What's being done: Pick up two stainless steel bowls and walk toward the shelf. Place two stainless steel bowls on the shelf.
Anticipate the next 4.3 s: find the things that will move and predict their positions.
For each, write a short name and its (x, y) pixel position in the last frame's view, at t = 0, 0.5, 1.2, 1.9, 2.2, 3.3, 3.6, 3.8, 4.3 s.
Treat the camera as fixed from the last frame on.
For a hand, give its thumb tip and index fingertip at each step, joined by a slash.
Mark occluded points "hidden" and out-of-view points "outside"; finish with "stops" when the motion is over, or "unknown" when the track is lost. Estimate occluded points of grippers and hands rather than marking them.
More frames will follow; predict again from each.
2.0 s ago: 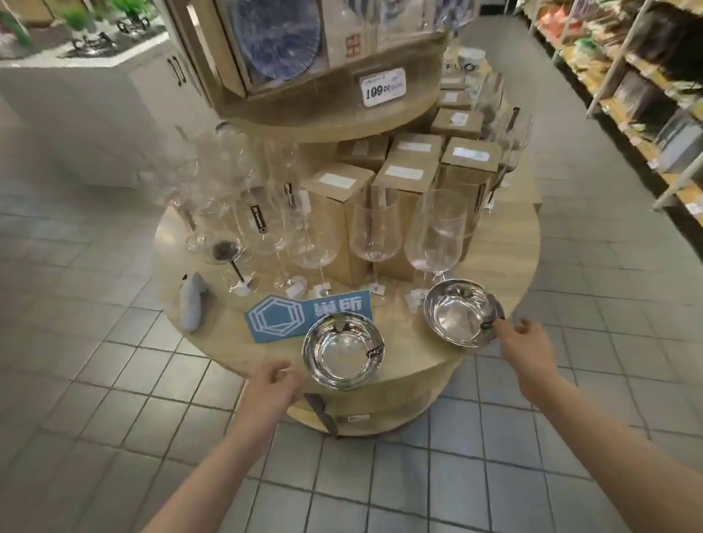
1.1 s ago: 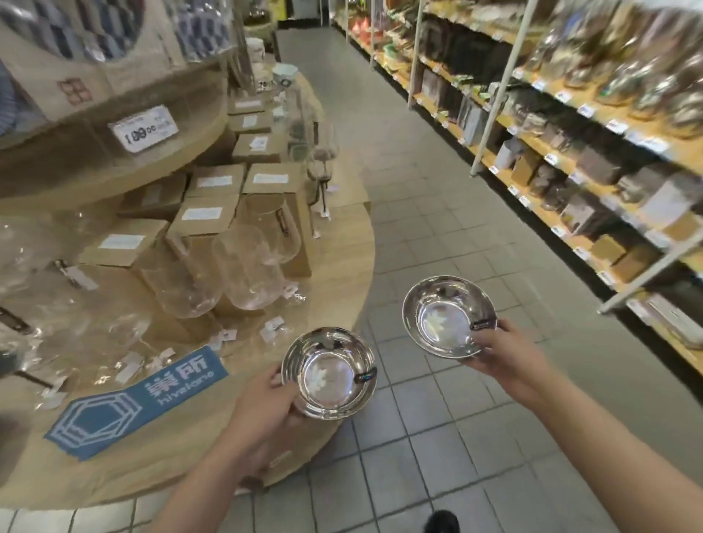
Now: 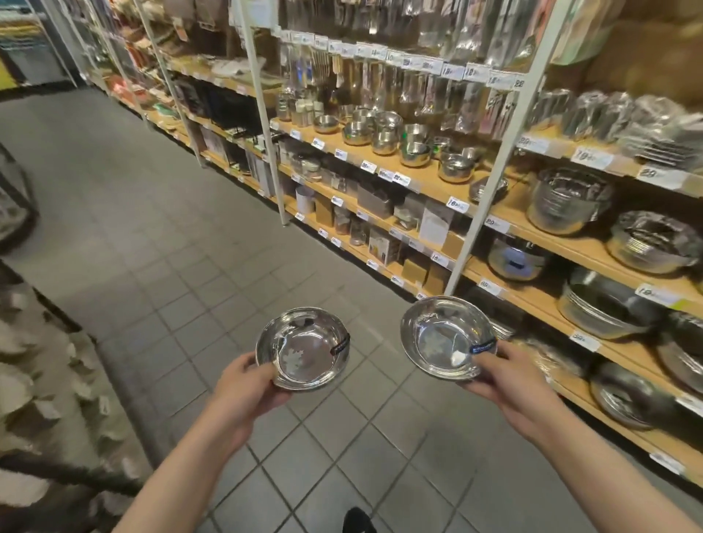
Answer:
shiny wide-rimmed steel bowl: (303, 348) (314, 222) (311, 159) (336, 135) (338, 125) (323, 130) (322, 130) (323, 133) (334, 135)
shiny wide-rimmed steel bowl: (448, 337) (421, 230) (377, 159) (391, 154) (386, 148) (357, 145) (357, 143) (363, 144) (366, 145)
left hand: (281, 374)/(283, 359) (296, 236)/(296, 226) (297, 162)/(301, 158) (324, 136)/(328, 133) (326, 127)/(331, 124) (313, 129)/(317, 128) (313, 129)/(317, 128) (312, 131)/(318, 131) (324, 134)/(330, 133)
right hand: (465, 359)/(466, 342) (432, 242)/(432, 236) (385, 164)/(387, 163) (394, 158)/(396, 158) (389, 152)/(393, 151) (358, 147)/(361, 146) (358, 146)/(360, 145) (360, 148)/(363, 147) (365, 148)/(369, 149)

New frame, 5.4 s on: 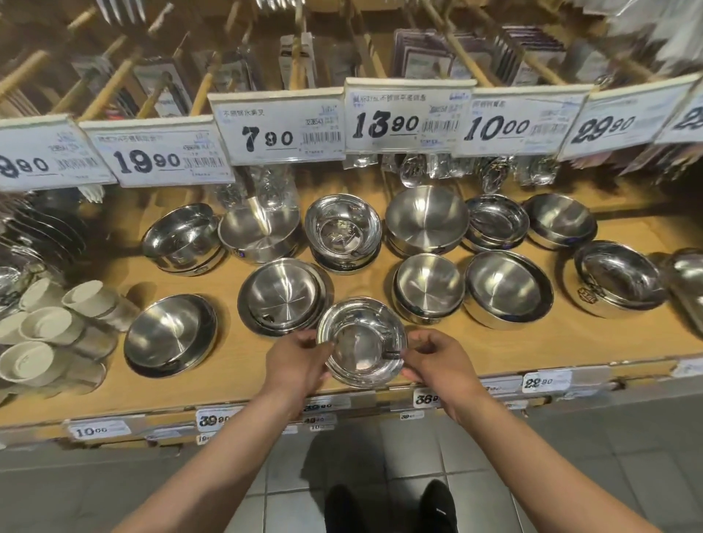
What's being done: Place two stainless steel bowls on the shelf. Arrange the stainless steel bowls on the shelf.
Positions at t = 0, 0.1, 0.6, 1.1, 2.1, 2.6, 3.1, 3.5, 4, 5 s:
left hand: (333, 337)/(327, 339) (332, 331)/(316, 335) (335, 344)/(331, 346) (337, 349)/(344, 344) (335, 349)/(336, 340) (282, 350)/(283, 351) (294, 339)/(298, 329) (351, 328)/(354, 317) (303, 349)/(307, 341) (133, 351)/(137, 355)
right hand: (396, 349)/(401, 338) (398, 353)/(403, 341) (407, 335)/(405, 338) (401, 343)/(407, 337) (404, 351)/(396, 334) (441, 333)/(440, 332) (488, 310)/(480, 310) (543, 315)/(532, 306) (475, 320)/(463, 311) (288, 342)/(282, 333)

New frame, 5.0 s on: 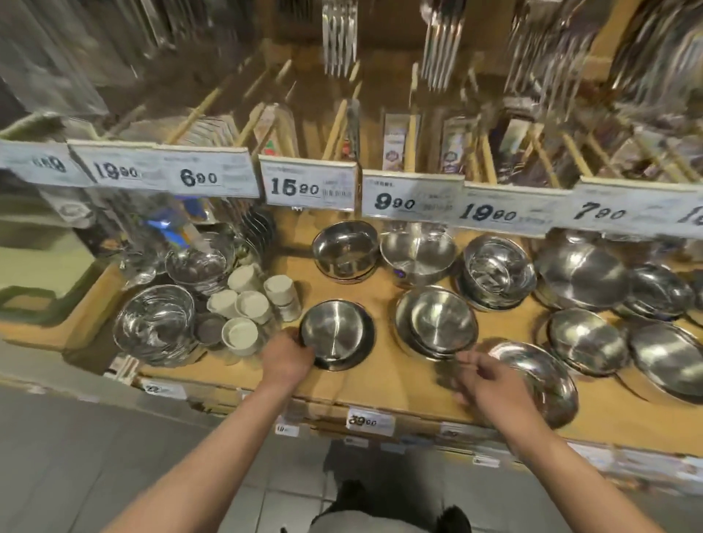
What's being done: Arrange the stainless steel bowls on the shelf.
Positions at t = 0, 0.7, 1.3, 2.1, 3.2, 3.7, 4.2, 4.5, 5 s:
small brushed steel bowl: (332, 330) (323, 316) (295, 345) (302, 370) (299, 359) (305, 380) stops
small brushed steel bowl: (442, 320) (442, 320) (442, 321) (417, 328) (343, 335) (302, 350) stops
shiny wide-rimmed steel bowl: (361, 349) (361, 349) (361, 349) (361, 349) (361, 349) (361, 349) (360, 312) (359, 313) (445, 321)
left hand: (310, 342)/(309, 345) (302, 335)/(294, 322) (267, 362)/(276, 350) (277, 388)/(281, 370) (284, 368)/(286, 359) (267, 357)/(272, 366) (271, 368)/(272, 369) (273, 371)/(274, 372) (325, 405)/(331, 421)
right hand: (458, 368)/(453, 359) (464, 385)/(457, 372) (455, 327)/(470, 330) (432, 348)/(432, 329) (363, 350)/(361, 331) (321, 354)/(334, 338) (370, 341)/(384, 336) (368, 326)/(384, 332) (470, 347)/(485, 337)

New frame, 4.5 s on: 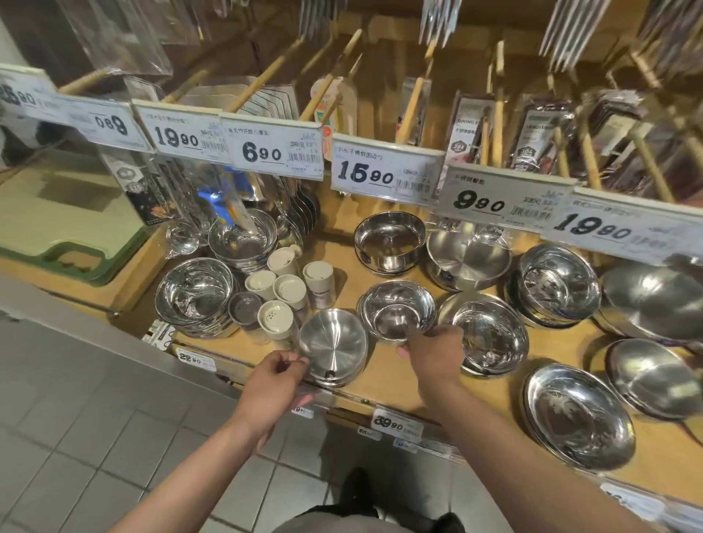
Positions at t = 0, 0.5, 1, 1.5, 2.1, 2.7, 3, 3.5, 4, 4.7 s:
shiny wide-rimmed steel bowl: (397, 311) (523, 349) outside (667, 442) (627, 427) (602, 417) (591, 415) (582, 409) (574, 404) (584, 408)
left hand: (304, 361)/(305, 361) (356, 404)/(359, 421) (593, 406)/(581, 388) (562, 396)/(554, 399) (538, 391)/(541, 385) (538, 398)/(544, 405) (535, 401)/(542, 414) (533, 404)/(539, 422) (533, 400)/(524, 384) (358, 394)/(365, 402)
right hand: (406, 327)/(422, 335) (521, 366)/(539, 357) (644, 440)/(657, 428) (626, 439)/(639, 430) (635, 439)/(637, 467) (622, 429)/(632, 433) (625, 426)/(632, 439) (630, 423)/(635, 439) (631, 430)/(658, 456) (508, 385)/(497, 364)

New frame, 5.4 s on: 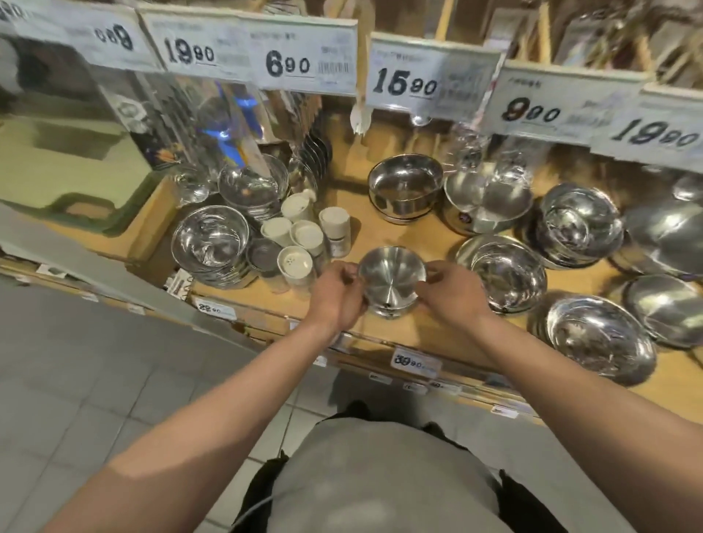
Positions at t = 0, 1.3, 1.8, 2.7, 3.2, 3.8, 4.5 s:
small brushed steel bowl: (390, 310) (394, 307) (389, 302) (387, 301) (387, 300) (392, 297) (398, 294)
left hand: (360, 281)/(361, 278) (363, 269)/(367, 270) (361, 261)/(369, 269) (358, 261)/(367, 267) (356, 263)/(367, 269) (456, 240)/(465, 250) (675, 294)/(678, 310)
right hand: (409, 281)/(412, 279) (424, 276)/(425, 268) (420, 270)/(418, 270) (430, 271)/(419, 281) (429, 270)/(419, 282) (667, 310)/(642, 307) outside

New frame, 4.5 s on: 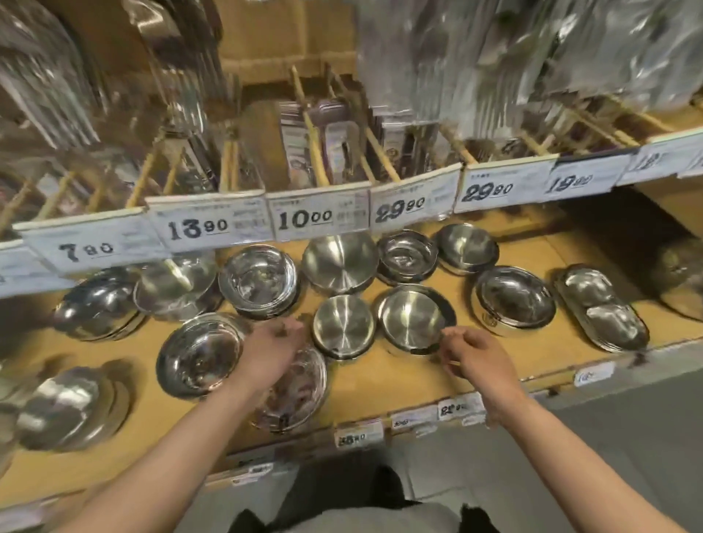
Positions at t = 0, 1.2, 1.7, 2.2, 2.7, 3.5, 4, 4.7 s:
small brushed steel bowl: (344, 325) (346, 324) (287, 351) (167, 426) (144, 473) (145, 477) (143, 481) (149, 479)
small brushed steel bowl: (413, 319) (413, 321) (359, 302) (229, 334) (148, 425) (151, 429) stops
left hand: (305, 324)/(311, 336) (315, 322)/(315, 314) (259, 373)/(257, 362) (134, 459)/(130, 446) (126, 458)/(118, 461) (90, 438)/(113, 449) (100, 441)/(107, 448) (105, 446)/(111, 459)
right hand: (447, 330)/(442, 350) (440, 312)/(433, 299) (385, 292)/(382, 294) (257, 330)/(249, 333) (172, 411)/(171, 420) (170, 419)/(165, 424) (166, 428)/(172, 418) (175, 422)/(173, 412)

